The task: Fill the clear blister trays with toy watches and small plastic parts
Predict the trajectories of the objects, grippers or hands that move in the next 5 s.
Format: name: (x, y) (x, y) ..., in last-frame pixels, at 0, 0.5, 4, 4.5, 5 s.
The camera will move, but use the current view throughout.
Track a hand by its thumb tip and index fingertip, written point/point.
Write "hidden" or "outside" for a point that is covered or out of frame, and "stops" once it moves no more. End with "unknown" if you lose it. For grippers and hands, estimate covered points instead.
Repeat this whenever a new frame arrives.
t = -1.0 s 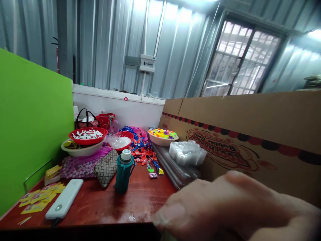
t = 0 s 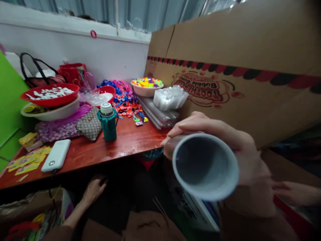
steel thermos cup lid: (203, 166) (197, 154) hidden (143, 138) (135, 124)
right hand: (184, 172)/(179, 130) (191, 166)/(190, 140) unknown

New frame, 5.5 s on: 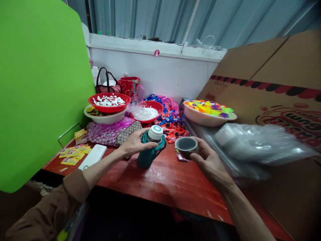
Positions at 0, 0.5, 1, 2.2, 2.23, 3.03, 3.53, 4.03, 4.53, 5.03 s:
steel thermos cup lid: (186, 147) (181, 133) (234, 221) (154, 131) (155, 131) (153, 134) (151, 132) (154, 132) stops
thermos in teal knitted sleeve: (149, 149) (150, 149) (149, 148) (150, 152) (150, 152) (148, 153) (147, 152) (147, 152) (146, 154) (146, 155)
left hand: (157, 146)/(156, 129) (155, 147)/(156, 131) (154, 153)/(155, 140) (153, 150)/(154, 138) (153, 149)/(154, 138) (153, 151)/(153, 141) (153, 149)/(151, 137) (145, 135)/(147, 137) (149, 135)/(147, 136) (144, 116)/(141, 116)
right hand: (186, 151)/(186, 139) (183, 140)/(180, 124) (225, 223)/(212, 189) (145, 132)/(143, 127) (143, 130)/(143, 126) (148, 139)/(145, 129) (143, 135)/(143, 126) (160, 141)/(156, 126) (167, 141)/(167, 136) (176, 133)/(173, 131)

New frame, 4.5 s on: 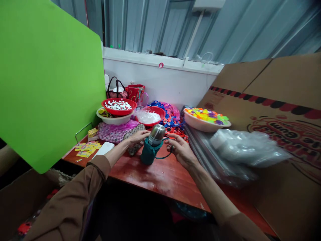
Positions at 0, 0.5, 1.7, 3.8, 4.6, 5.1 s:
steel thermos cup lid: (158, 132) (158, 132) (163, 127) (197, 84) (156, 88) (151, 96)
thermos in teal knitted sleeve: (150, 150) (150, 150) (157, 142) (181, 91) (151, 92) (149, 99)
beige patterned pouch: (134, 139) (134, 139) (134, 139) (152, 110) (153, 87) (148, 75)
left hand: (153, 134)/(151, 136) (150, 119)/(147, 118) (182, 89)/(178, 90) (149, 107)/(151, 112) (146, 85)/(140, 88) unknown
right hand: (168, 139)/(168, 136) (175, 133)/(173, 131) (166, 136)/(170, 117) (182, 91)/(184, 89) (151, 89)/(155, 89) (147, 99)/(150, 97)

